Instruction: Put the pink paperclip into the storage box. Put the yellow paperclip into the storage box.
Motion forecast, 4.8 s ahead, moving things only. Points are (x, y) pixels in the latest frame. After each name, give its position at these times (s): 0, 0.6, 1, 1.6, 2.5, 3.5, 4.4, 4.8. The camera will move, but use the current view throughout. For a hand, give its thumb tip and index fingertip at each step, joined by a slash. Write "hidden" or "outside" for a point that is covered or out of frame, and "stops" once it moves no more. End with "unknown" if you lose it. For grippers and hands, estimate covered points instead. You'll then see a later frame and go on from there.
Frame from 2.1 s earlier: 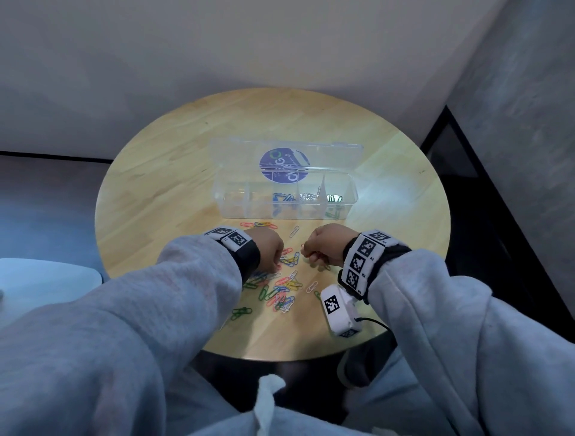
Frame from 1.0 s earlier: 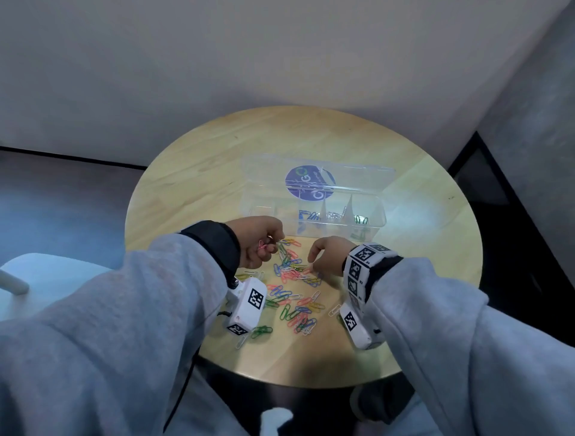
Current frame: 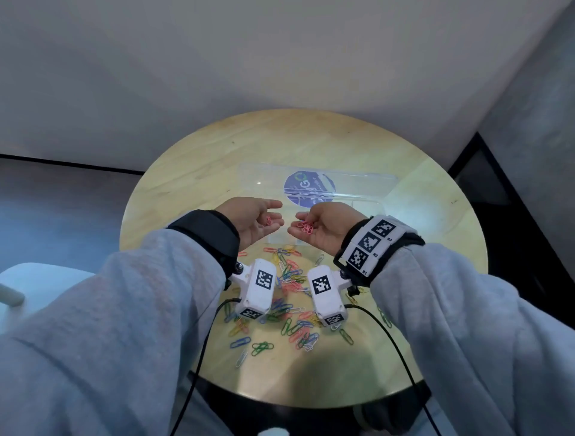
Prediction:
bunch of pink paperclips: (268, 219) (287, 223) hidden hidden hidden hidden hidden hidden
bunch of pink paperclips: (307, 228) (292, 223) hidden hidden hidden hidden hidden hidden
bunch of yellow paperclips: hidden hidden hidden hidden (378, 290) hidden hidden (352, 300)
left hand: (259, 227)/(281, 210) (277, 207)/(294, 188) (321, 276)/(328, 274) (317, 306)/(323, 309) (316, 300)/(318, 298) (314, 308)/(313, 308) (295, 282)/(293, 283) (243, 264)/(241, 259)
right hand: (306, 223)/(297, 214) (311, 204)/(302, 198) (372, 241)/(370, 241) (368, 294)/(384, 302) (377, 286)/(371, 285) (350, 293)/(357, 298) (354, 297)/(350, 289) (344, 287)/(341, 287)

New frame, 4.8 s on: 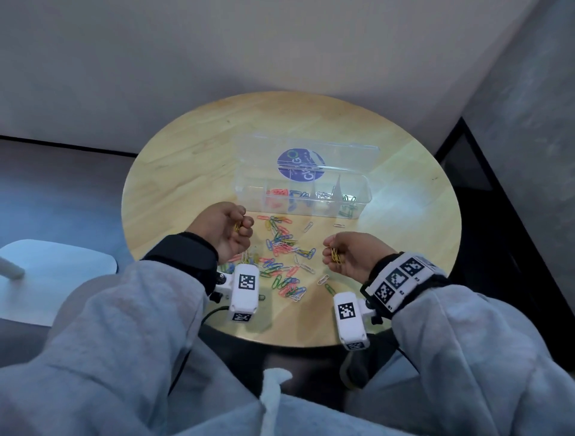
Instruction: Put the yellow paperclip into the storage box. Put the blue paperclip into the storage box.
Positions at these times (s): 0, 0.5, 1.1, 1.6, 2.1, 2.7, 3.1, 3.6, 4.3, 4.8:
bunch of yellow paperclips: (237, 228) (228, 246) hidden hidden hidden (249, 228) (232, 200) (243, 174) hidden hidden
bunch of yellow paperclips: (336, 256) hidden hidden hidden hidden (315, 238) (299, 215) (262, 179) hidden hidden
left hand: (238, 222)/(236, 215) (244, 233)/(241, 232) (246, 234)/(245, 238) (252, 263)/(244, 259) (258, 263)/(252, 263) (254, 215)/(258, 213) (232, 183)/(243, 183) (232, 140)/(249, 161) (285, 197)/(287, 197) (285, 270)/(292, 268)
right hand: (330, 246)/(326, 244) (305, 255)/(311, 254) (313, 252)/(314, 256) (305, 256)/(309, 255) (306, 256)/(314, 252) (316, 218)/(302, 228) (309, 222)/(286, 207) (265, 181)/(260, 170) (309, 216)/(301, 209) (336, 263)/(326, 249)

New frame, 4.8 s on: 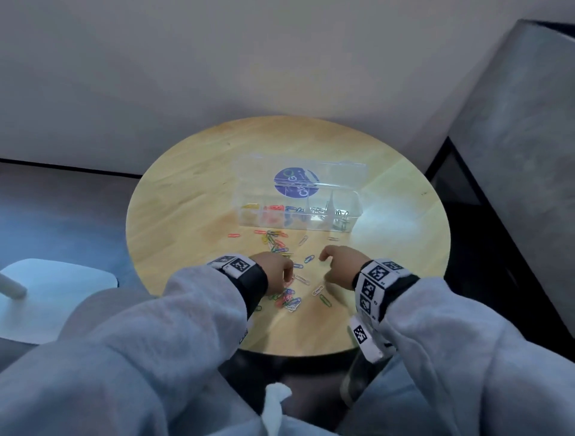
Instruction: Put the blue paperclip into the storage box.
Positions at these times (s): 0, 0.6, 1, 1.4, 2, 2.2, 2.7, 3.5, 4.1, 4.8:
bunch of blue paperclips: hidden hidden hidden (314, 263) (313, 260) (313, 259) (324, 254) (311, 257) hidden hidden
left hand: (281, 281)/(288, 280) (290, 287)/(289, 287) (275, 255)/(275, 248) (269, 244)/(269, 246) (297, 297)/(305, 293) (299, 295)/(302, 291) (300, 296)/(298, 294) (227, 226)/(223, 226) (226, 278)/(225, 278) (243, 280)/(238, 278)
right hand: (330, 274)/(320, 261) (316, 263)/(318, 266) (324, 267)/(317, 264) (313, 252)/(313, 257) (306, 275)/(309, 276) (314, 265)/(322, 264) (322, 261)/(330, 260) (307, 250)/(299, 250) (276, 274)/(269, 272) (290, 266)/(290, 268)

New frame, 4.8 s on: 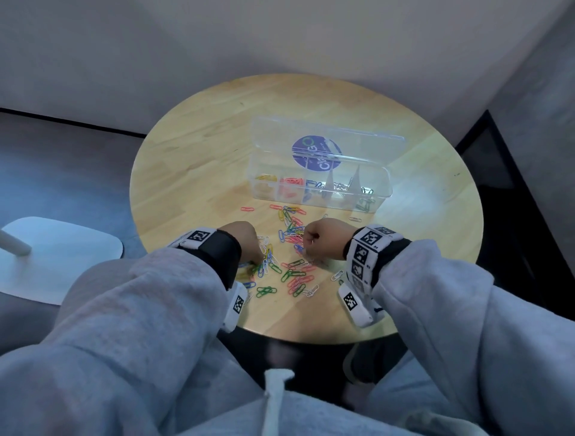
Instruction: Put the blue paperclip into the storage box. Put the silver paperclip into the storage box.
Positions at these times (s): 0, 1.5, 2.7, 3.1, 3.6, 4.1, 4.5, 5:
bunch of blue paperclips: hidden (258, 236) hidden (271, 205) (314, 166) hidden hidden hidden
bunch of blue paperclips: hidden (325, 243) (336, 230) (333, 220) (337, 169) hidden hidden hidden
left hand: (257, 259)/(252, 256) (262, 230)/(273, 220) (279, 237)/(278, 237) (274, 197)/(281, 192) (317, 155)/(326, 157) (323, 161)/(335, 156) (322, 251)/(329, 248) (324, 260)/(323, 258)
right hand: (309, 247)/(310, 250) (324, 241)/(313, 238) (341, 232)/(323, 221) (337, 226)/(322, 210) (340, 177)/(332, 166) (358, 188)/(350, 176) (345, 272)/(336, 266) (340, 266)/(337, 271)

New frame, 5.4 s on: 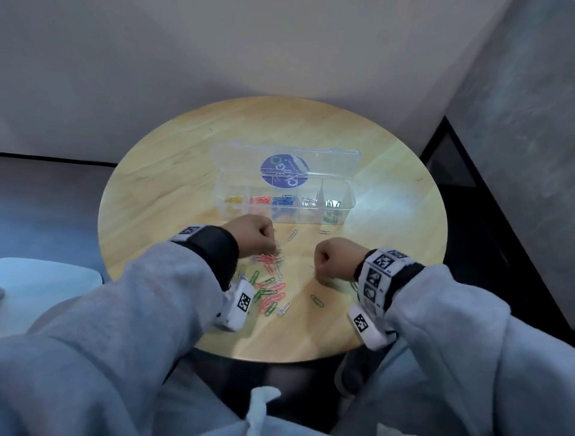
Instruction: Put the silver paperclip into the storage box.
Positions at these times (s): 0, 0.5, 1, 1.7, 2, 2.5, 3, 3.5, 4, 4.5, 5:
bunch of silver paperclips: hidden hidden hidden hidden (262, 241) (255, 237) (254, 242) (252, 247) (250, 252) hidden hidden
left hand: (272, 249)/(269, 245) (273, 229)/(275, 233) (277, 252)/(281, 252) (277, 250)/(279, 254) (259, 233)/(265, 235) (269, 216)/(273, 229) (280, 269)/(287, 270) (276, 256)/(270, 259) (261, 247)/(264, 244) (274, 283)/(275, 277) (267, 282)/(264, 281)
right hand: (321, 268)/(319, 269) (324, 232)/(322, 238) (332, 238)/(325, 236) (330, 245)/(331, 249) (330, 259)/(334, 261) (321, 250)/(319, 244) (305, 228)/(303, 231) (306, 243)/(306, 243) (310, 267)/(308, 264) (286, 282)/(290, 281) (275, 308)/(280, 299)

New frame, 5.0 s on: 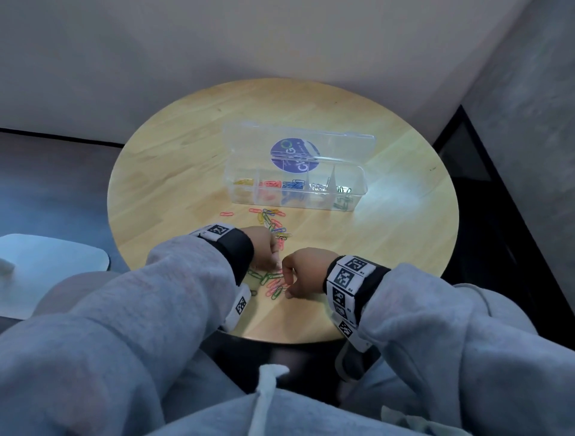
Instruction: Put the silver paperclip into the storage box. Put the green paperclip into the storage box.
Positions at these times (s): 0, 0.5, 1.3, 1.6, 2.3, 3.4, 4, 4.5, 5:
bunch of silver paperclips: hidden hidden (261, 243) hidden hidden (305, 175) hidden hidden hidden
bunch of silver paperclips: hidden hidden (326, 270) hidden hidden (344, 174) hidden hidden hidden
left hand: (276, 265)/(274, 264) (274, 249)/(267, 247) (282, 234)/(275, 239) (287, 271)/(280, 270) (280, 282)/(283, 281) (309, 141)/(319, 164) (330, 157)/(332, 166) (325, 284)/(333, 279) (324, 282)/(326, 286)
right hand: (284, 292)/(289, 282) (296, 288)/(306, 287) (310, 265)/(307, 265) (299, 295)/(301, 289) (320, 255)/(328, 255) (353, 168)/(342, 164) (368, 187)/(362, 186) (361, 266)/(371, 265) (354, 270)/(363, 263)

